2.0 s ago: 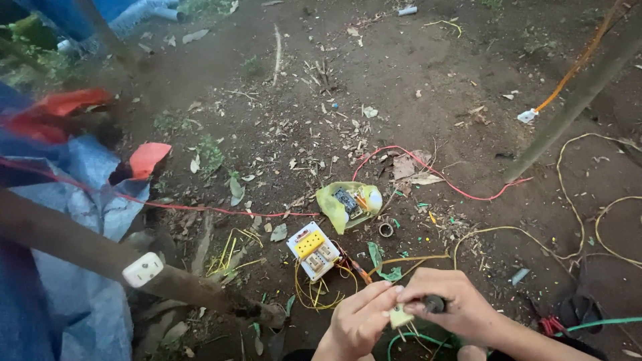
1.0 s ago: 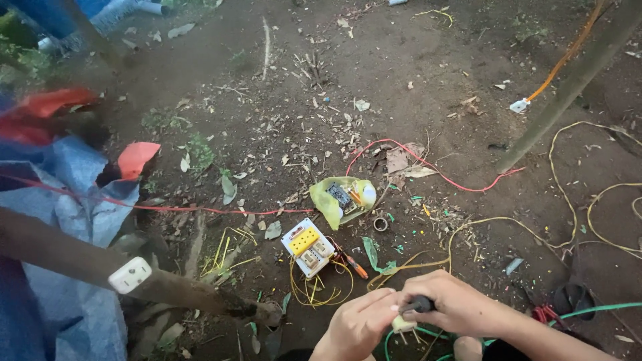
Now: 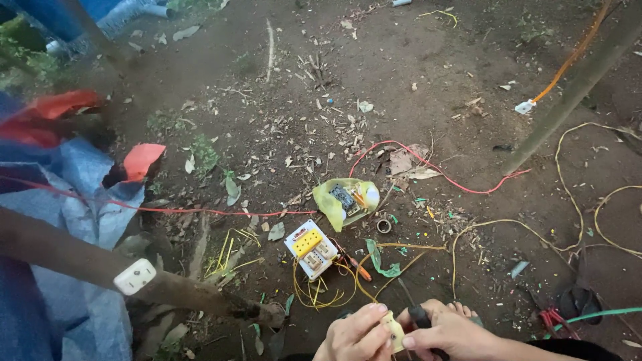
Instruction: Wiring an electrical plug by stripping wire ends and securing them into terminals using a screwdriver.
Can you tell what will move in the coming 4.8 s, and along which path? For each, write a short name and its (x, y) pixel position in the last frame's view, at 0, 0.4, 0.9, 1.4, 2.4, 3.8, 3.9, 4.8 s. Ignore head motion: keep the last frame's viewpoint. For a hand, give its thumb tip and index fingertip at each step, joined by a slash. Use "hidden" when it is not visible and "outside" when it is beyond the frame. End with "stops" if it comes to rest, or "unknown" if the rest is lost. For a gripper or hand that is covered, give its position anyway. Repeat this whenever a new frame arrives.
cream two-pin plug with yellow cord: (393, 332) (392, 320) (381, 291) (357, 273) (347, 249) (340, 239) stops
black-handled screwdriver: (417, 315) (417, 312) (421, 284) (400, 291) (374, 275) (368, 254) (370, 257) (374, 260)
left hand: (386, 338)/(386, 328) (396, 331)/(391, 329) (388, 300)/(385, 288) (368, 283)/(365, 273) (347, 258)/(343, 247) (338, 246)/(336, 238) stops
right hand: (407, 346)/(403, 343) (400, 333)/(402, 340) (402, 295)/(402, 293) (400, 304)/(389, 278) (375, 277)/(365, 268) (376, 264)/(374, 250) (371, 264)/(371, 252) (371, 271)/(366, 251)

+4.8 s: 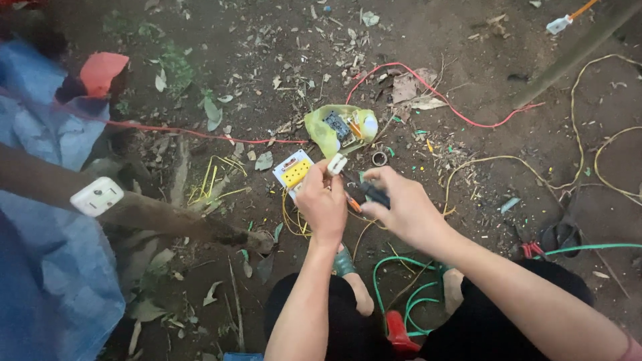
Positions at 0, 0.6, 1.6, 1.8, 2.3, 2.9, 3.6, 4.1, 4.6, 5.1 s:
cream two-pin plug with yellow cord: (337, 164) (343, 163) (342, 162) (342, 162) (344, 163) (345, 161) (351, 162) (358, 162) (349, 162) (346, 164)
black-handled screwdriver: (372, 193) (368, 179) (371, 183) (372, 182) (370, 185) (370, 180) (369, 182) (371, 176) (377, 189) (379, 183)
left hand: (334, 175)/(334, 165) (338, 174)/(337, 163) (337, 171)/(335, 162) (336, 170)/(334, 161) (339, 173)/(337, 164) (342, 173)/(339, 165) (348, 173)/(347, 166) (353, 174)/(352, 164) (349, 173)/(346, 164) (355, 174)/(348, 165)
right hand: (369, 203)/(364, 182) (372, 192)/(369, 175) (376, 194)/(370, 193) (377, 192)/(377, 178) (373, 198)/(371, 183) (377, 189)/(377, 168) (383, 197)/(384, 187) (381, 197)/(377, 178) (378, 195)/(366, 175) (387, 199)/(385, 181)

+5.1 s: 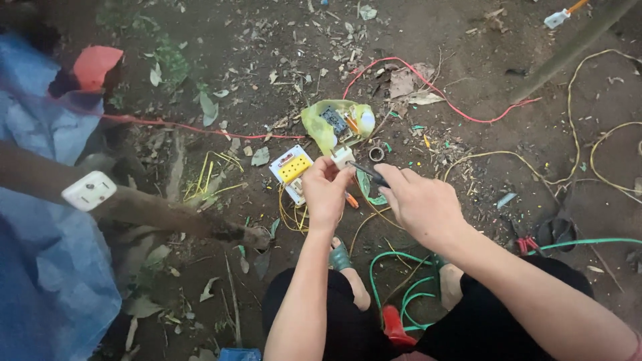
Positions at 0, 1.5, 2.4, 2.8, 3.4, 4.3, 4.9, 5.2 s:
cream two-pin plug with yellow cord: (343, 158) (341, 159) (336, 155) (343, 158) (339, 161) (391, 223) stops
black-handled screwdriver: (376, 178) (369, 179) (360, 179) (370, 182) (387, 181) (407, 208) (413, 212) (414, 215)
left hand: (353, 169)/(345, 159) (339, 171)/(336, 164) (338, 166)/(332, 157) (341, 170)/(337, 165) (351, 171)/(341, 159) (389, 229)/(379, 229) (350, 199)/(350, 199) (369, 215)/(371, 198)
right hand: (385, 193)/(383, 175) (373, 190)/(364, 177) (374, 188)/(357, 172) (370, 189)/(356, 172) (391, 192)/(385, 172) (390, 227)/(416, 231) (396, 234)/(416, 235) (396, 236)/(413, 236)

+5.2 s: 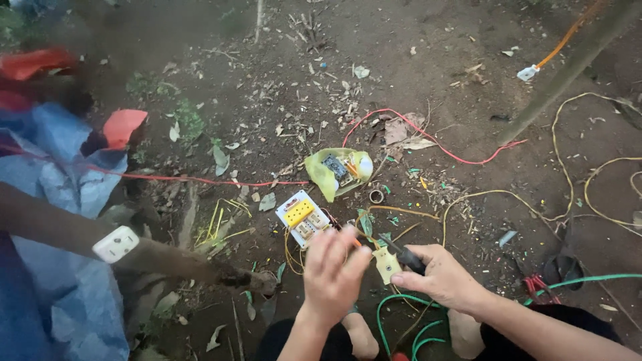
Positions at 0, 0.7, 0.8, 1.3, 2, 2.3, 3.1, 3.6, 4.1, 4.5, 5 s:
cream two-pin plug with yellow cord: (386, 265) (342, 227) (342, 229) (342, 229) (343, 227) (345, 229) (345, 226) (344, 226) (348, 222) (345, 220) (357, 226)
black-handled screwdriver: (406, 258) (399, 250) (395, 251) (384, 248) (371, 248) (370, 249) (374, 245) (372, 244) (380, 240) (371, 241) (399, 225)
left hand: (361, 260)/(361, 245) (352, 237)/(347, 230) (353, 238)/(350, 227) (352, 241)/(344, 247) (346, 238)/(340, 235) (347, 239)/(342, 237) (345, 235)/(341, 234) (345, 237)/(341, 237) (353, 233)/(344, 228) (347, 230)/(341, 228) (362, 232)/(350, 223)
right hand: (391, 278)/(407, 278) (398, 256)/(386, 257) (395, 261)/(385, 252) (383, 263)/(382, 238) (376, 255)/(374, 267) (381, 259)/(377, 239) (373, 250)/(372, 240) (374, 249)/(373, 238) (382, 255)/(376, 232) (375, 250)/(369, 241) (381, 243)/(382, 218)

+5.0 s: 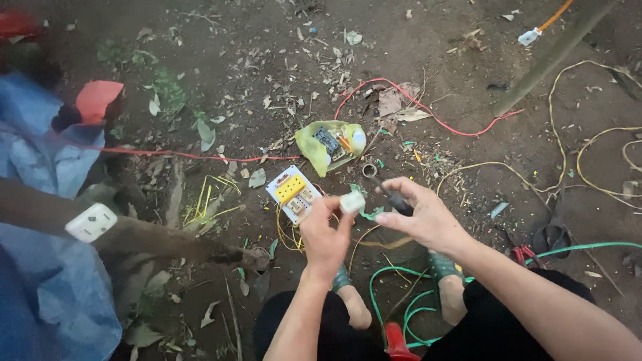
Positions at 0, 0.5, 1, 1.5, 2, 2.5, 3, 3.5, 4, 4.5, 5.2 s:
cream two-pin plug with yellow cord: (352, 203) (374, 232) (382, 228) (369, 227) (365, 230) (362, 222) (356, 220) (362, 222) stops
black-handled screwdriver: (395, 201) (394, 221) (403, 219) (396, 220) (390, 233) (383, 238) (407, 190) (420, 234) (397, 238) (388, 231) (398, 250)
left hand: (357, 209)/(344, 199) (367, 220)/(365, 223) (349, 222)/(351, 231) (371, 233)/(375, 220) (370, 240)/(365, 213) (367, 234)/(357, 203) (358, 229)/(350, 201) (364, 229)/(359, 205) stops
right hand: (377, 220)/(378, 194) (379, 239)/(391, 242) (387, 240)/(394, 240) (380, 234)/(389, 236) (382, 244)/(381, 227) (372, 244)/(369, 229) (407, 202)/(398, 175) (403, 235)/(421, 222) (377, 234)/(386, 227) (373, 231)/(383, 226) (378, 244)/(385, 234)

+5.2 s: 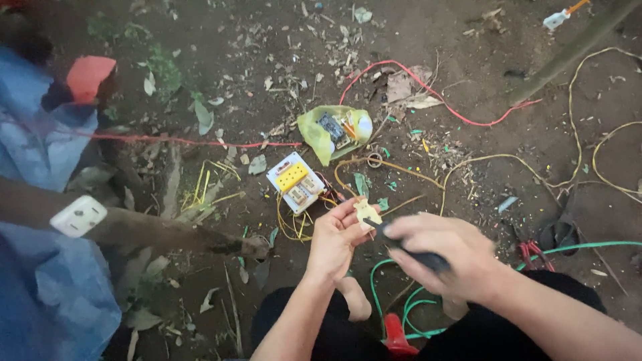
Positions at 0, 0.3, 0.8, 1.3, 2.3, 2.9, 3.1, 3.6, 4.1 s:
cream two-pin plug with yellow cord: (367, 215) (366, 216) (372, 225) (394, 268) (396, 224) (372, 212) (365, 207) (391, 225) (386, 223)
black-handled screwdriver: (409, 252) (411, 246) (455, 216) (438, 272) (436, 224) (434, 187) (461, 214) (420, 226) (413, 219)
left hand: (371, 224)/(367, 199) (370, 224)/(365, 200) (372, 233)/(368, 206) (382, 272)/(386, 237) (396, 244)/(383, 208) (378, 225)/(380, 210) (372, 218)/(372, 204) (386, 231)/(388, 218) (388, 234)/(386, 226)
right hand: (388, 245)/(395, 234) (390, 242)/(399, 232) (411, 222)/(419, 209) (413, 274)/(412, 268) (404, 232)/(403, 221) (411, 199)/(408, 197) (434, 224)/(425, 201) (397, 239)/(391, 210) (392, 235)/(389, 216)

